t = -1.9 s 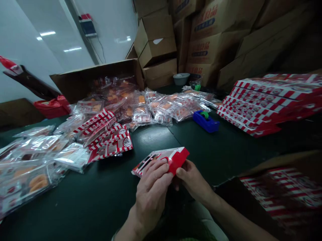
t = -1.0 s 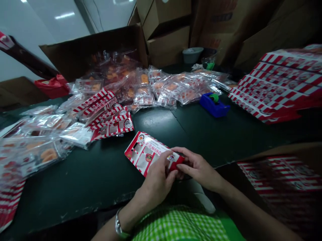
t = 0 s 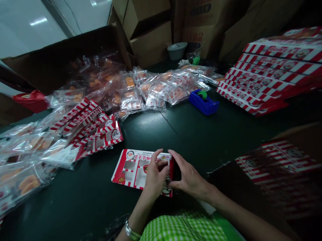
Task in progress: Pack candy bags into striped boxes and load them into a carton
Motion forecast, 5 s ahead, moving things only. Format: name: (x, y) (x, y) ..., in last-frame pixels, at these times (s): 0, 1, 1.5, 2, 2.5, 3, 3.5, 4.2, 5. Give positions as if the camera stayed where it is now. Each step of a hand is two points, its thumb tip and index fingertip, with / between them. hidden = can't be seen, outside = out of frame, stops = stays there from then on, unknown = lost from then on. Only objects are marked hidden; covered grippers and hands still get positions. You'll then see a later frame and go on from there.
red and white striped candy box: (143, 171) (154, 160) (191, 137) (194, 141) (198, 141) (190, 151) (165, 162) (158, 158) (158, 162)
clear candy bag: hidden (127, 100) (140, 132) (151, 166) (146, 166) (116, 174) (126, 194) (127, 184) (130, 179)
left hand: (170, 167)/(164, 151) (127, 99)/(124, 93) (126, 143)/(134, 140) (145, 161)/(143, 142) (157, 186)/(153, 158) (108, 168)/(111, 150) (128, 180)/(137, 166) (131, 167)/(140, 155) (124, 180)/(125, 177)
right hand: (171, 185)/(168, 151) (164, 173)/(148, 155) (198, 151)/(187, 128) (202, 150)/(191, 129) (207, 153)/(196, 130) (208, 166)/(189, 139) (183, 164)/(161, 152) (173, 166)/(158, 142) (188, 146)/(178, 149)

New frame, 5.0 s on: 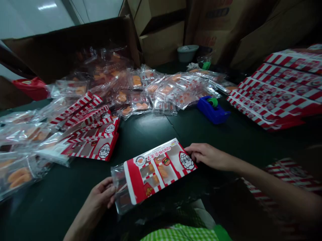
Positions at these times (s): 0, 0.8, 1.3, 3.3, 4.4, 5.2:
red and white striped candy box: (160, 169) (152, 147) (151, 202) (124, 216) (153, 200) (158, 216)
left hand: (122, 186)/(123, 180) (89, 185)/(89, 163) (123, 174)/(121, 156) unknown
right hand: (195, 155)/(183, 157) (164, 174)/(154, 162) (161, 177)/(155, 162) (148, 174)/(141, 169) (161, 175)/(160, 159) (164, 170)/(161, 167)

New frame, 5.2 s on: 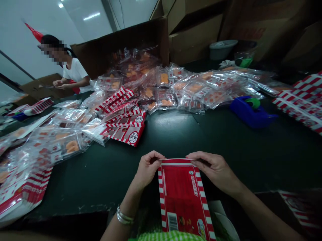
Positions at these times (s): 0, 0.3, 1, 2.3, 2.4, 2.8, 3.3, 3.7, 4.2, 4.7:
red and white striped candy box: (184, 199) (183, 200) (177, 193) (202, 169) (206, 169) (194, 163) (190, 164) (193, 167) (185, 130) (187, 147)
blue tape dispenser: (252, 112) (252, 112) (252, 112) (233, 122) (218, 115) (209, 112) stops
left hand: (163, 161)/(164, 160) (172, 163)/(168, 164) (163, 157)/(164, 161) (170, 155)/(168, 159) (172, 156)/(170, 159) (169, 153)/(169, 157) (168, 153)/(168, 157) (170, 153)/(168, 156) (165, 148)/(170, 145) (174, 162)/(184, 164)
right hand: (191, 161)/(188, 159) (190, 164)/(193, 168) (191, 159)/(185, 160) (234, 124)/(252, 114) (220, 124)/(234, 113) (216, 109)/(216, 112) (223, 114)/(220, 114) (217, 117)/(214, 118) (244, 128)/(250, 139) (195, 150)/(185, 153)

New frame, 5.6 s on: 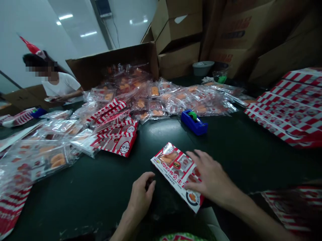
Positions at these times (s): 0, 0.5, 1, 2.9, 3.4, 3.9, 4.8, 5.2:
red and white striped candy box: (179, 174) (255, 138) stops
red and white striped candy box: hidden (107, 118) (157, 154) hidden (228, 181) (209, 179) (195, 182) (188, 184)
clear candy bag: hidden hidden hidden (131, 164) (162, 166) (153, 188) (150, 186) (158, 186)
left hand: (154, 180)/(157, 176) (115, 130)/(115, 119) (129, 161)/(138, 155) (117, 169)/(119, 168) (164, 167)/(170, 154) (153, 167)/(153, 162) (145, 176)/(150, 162) (148, 167)/(150, 163)

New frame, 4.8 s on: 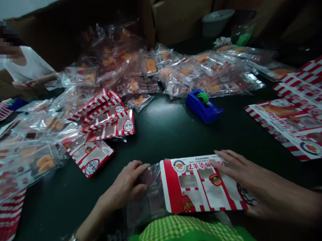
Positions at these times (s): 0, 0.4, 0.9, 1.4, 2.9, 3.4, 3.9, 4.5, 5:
red and white striped candy box: (204, 185) (196, 186) (169, 191) (174, 190) (176, 230) (173, 226) (176, 230) (170, 228) (178, 222)
clear candy bag: (151, 194) (160, 195) (163, 195) hidden hidden hidden hidden hidden hidden
left hand: (144, 181)/(150, 163) (147, 172)/(149, 165) (156, 196)/(151, 179) (116, 195)/(110, 171) (160, 179)/(159, 178) (148, 179)/(151, 180) (150, 183)/(155, 183) (152, 184)/(157, 186) (152, 183)/(158, 181)

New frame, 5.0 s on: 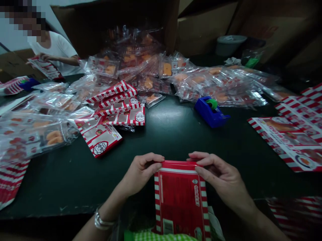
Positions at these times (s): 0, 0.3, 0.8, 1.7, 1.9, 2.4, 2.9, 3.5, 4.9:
red and white striped candy box: (182, 199) (183, 194) (183, 182) (185, 183) (185, 188) (174, 154) (169, 158) (168, 153) (178, 173)
left hand: (159, 165)/(165, 165) (164, 160)/(169, 163) (167, 154)/(168, 158) (168, 154)/(168, 156) (166, 153)/(165, 151) (180, 173)/(193, 174) (187, 187)/(196, 189) (182, 178)/(191, 182) (200, 191)/(214, 184)
right hand: (196, 170)/(197, 169) (200, 163)/(199, 166) (215, 116)/(221, 113) (223, 116)/(219, 116) (221, 117)/(218, 119) (212, 171)/(212, 180) (200, 172)/(192, 173) (216, 182)/(208, 187) (195, 192)/(186, 176)

